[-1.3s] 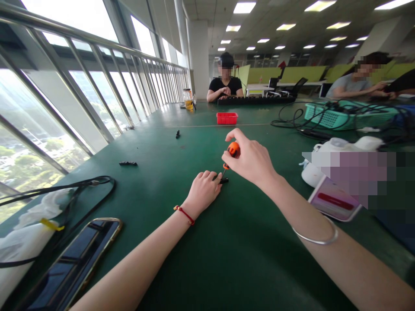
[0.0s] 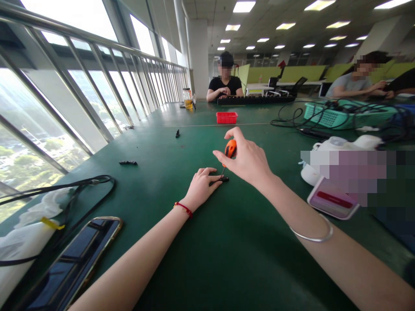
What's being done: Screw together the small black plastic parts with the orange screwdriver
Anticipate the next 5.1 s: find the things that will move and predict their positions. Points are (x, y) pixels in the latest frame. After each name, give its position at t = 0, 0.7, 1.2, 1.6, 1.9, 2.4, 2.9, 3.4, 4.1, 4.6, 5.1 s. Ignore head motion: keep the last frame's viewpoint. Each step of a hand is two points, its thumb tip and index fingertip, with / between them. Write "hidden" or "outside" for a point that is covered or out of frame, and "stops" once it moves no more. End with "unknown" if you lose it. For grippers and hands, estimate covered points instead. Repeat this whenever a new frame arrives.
orange and black screwdriver: (226, 160) (226, 161) (226, 158) (232, 161) (234, 160) (235, 160) stops
right hand: (219, 152)/(225, 141) (222, 151)/(225, 146) (220, 157)/(224, 145) (228, 148)/(233, 154) (231, 147)/(235, 154) (230, 141)/(237, 153) (231, 141)/(241, 152) (236, 147)/(237, 145) (232, 144)/(237, 148) (233, 149)/(234, 137) (231, 141)/(238, 150)

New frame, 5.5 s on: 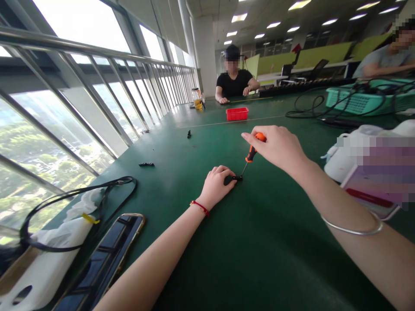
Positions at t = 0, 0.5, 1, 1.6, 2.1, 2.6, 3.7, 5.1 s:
orange and black screwdriver: (251, 155) (251, 155) (248, 156) (247, 157) (247, 155) (249, 155) (248, 157) (246, 164)
right hand: (246, 137)/(253, 145) (247, 142)/(249, 141) (245, 143)/(247, 139) (242, 142)/(247, 144) (245, 145)/(245, 136) (242, 143)/(248, 143) (240, 142)/(250, 147) (248, 166)/(243, 164)

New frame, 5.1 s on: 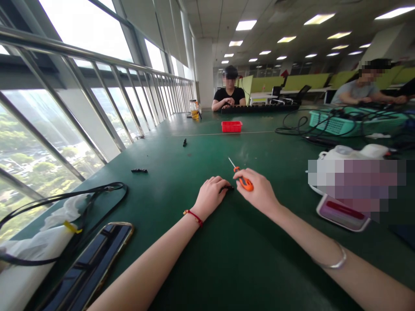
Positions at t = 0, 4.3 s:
left hand: (227, 188)/(231, 187) (211, 162)/(211, 157)
right hand: (242, 177)/(238, 175) (239, 192)/(236, 188)

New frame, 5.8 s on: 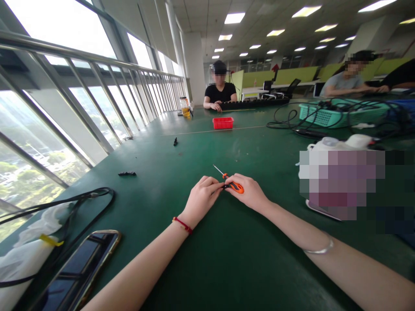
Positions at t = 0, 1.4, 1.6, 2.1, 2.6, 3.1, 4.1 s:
orange and black screwdriver: (229, 180) (229, 180) (228, 179) (231, 175) (239, 170) (237, 172) (235, 174)
small black plastic part: (224, 186) (224, 186) (223, 186) (222, 187) (219, 191) (127, 196) (129, 198)
left hand: (221, 189)/(226, 186) (219, 188)/(225, 187) (220, 188)/(224, 186) (220, 191)/(221, 190) (220, 195)/(222, 195) (133, 198)/(129, 199) (128, 200)/(126, 200)
right hand: (227, 189)/(225, 186) (227, 190)/(224, 188) (227, 189)/(224, 188) (231, 185)/(228, 184) (238, 176)/(234, 176) (237, 178)/(233, 179) (235, 180)/(231, 181)

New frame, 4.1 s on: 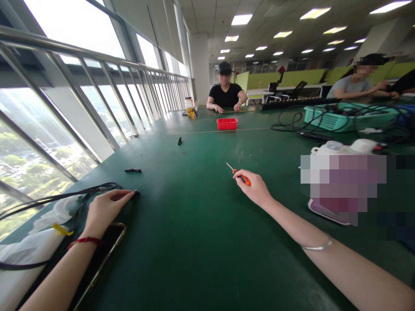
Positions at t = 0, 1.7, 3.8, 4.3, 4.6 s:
orange and black screwdriver: (238, 175) (240, 172) (230, 179) stops
small black plastic part: (135, 194) hidden (233, 190) stops
right hand: (238, 180)/(234, 181) (237, 180)/(234, 174) (206, 156)/(202, 149) unknown

